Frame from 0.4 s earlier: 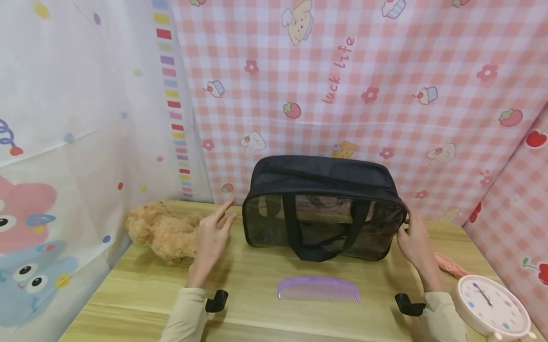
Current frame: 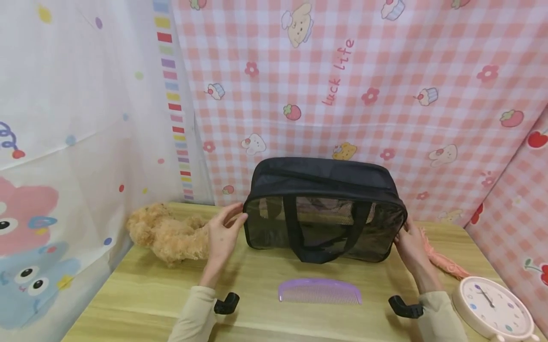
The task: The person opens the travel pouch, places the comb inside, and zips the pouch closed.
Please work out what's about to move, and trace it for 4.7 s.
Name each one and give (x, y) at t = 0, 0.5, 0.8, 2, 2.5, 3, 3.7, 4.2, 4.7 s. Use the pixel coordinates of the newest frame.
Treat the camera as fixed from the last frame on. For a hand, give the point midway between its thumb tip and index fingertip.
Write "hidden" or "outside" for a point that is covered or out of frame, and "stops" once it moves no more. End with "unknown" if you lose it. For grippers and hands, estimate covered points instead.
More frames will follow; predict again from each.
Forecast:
right hand: (387, 208) (389, 213) (393, 215) (397, 211) (403, 198) (401, 195) (391, 186) (376, 181) (364, 176)

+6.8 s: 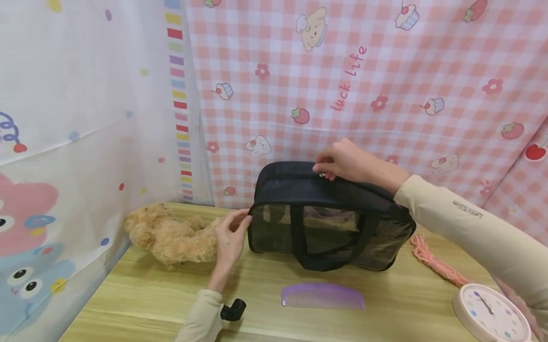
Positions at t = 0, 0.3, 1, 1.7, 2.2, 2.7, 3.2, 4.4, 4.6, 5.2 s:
right hand: (310, 171) (294, 171) (278, 171) (271, 173) (278, 169) (283, 184) (306, 219) (336, 270) (337, 274) (337, 289)

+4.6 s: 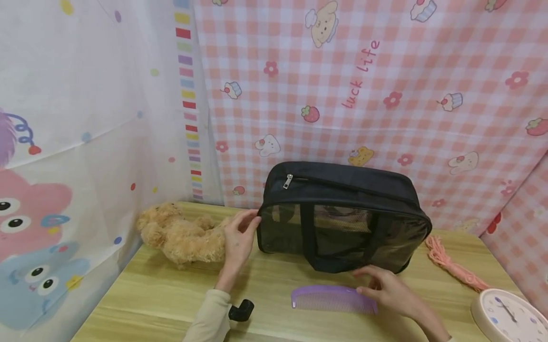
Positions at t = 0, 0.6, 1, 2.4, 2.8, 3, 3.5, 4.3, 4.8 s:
purple comb: (334, 298) (334, 299) (334, 299) (333, 292) (334, 285) (335, 283) (340, 276) (347, 254) (366, 214)
right hand: (349, 276) (349, 292) (351, 292) (352, 279) (356, 275) (357, 273) (364, 269) (380, 253) (403, 220)

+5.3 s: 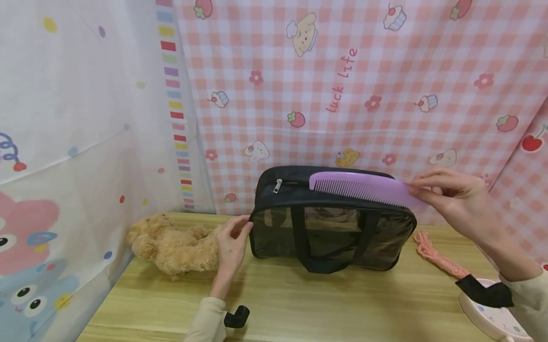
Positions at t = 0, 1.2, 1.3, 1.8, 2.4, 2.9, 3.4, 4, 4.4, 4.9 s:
purple comb: (367, 188) (367, 181) (368, 181) (368, 179) (365, 178) (348, 184) (341, 193) (335, 220) (334, 243) (334, 243)
right hand: (403, 190) (391, 172) (391, 172) (391, 166) (381, 165) (360, 168) (354, 178) (357, 195) stops

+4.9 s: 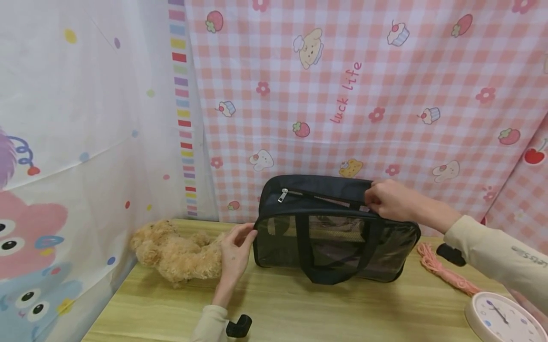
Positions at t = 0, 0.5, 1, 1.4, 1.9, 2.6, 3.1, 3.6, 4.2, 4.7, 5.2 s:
right hand: (362, 205) (355, 197) (331, 188) (306, 182) (277, 188) (276, 199) (276, 202) (281, 201) (288, 185) (293, 183) (307, 186)

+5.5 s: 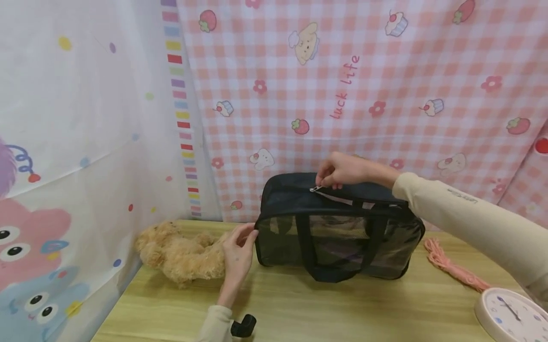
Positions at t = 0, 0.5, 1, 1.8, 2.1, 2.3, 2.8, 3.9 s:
right hand: (315, 184) (338, 185) (355, 189) (366, 187) (368, 186) (373, 185) (389, 185) (412, 193)

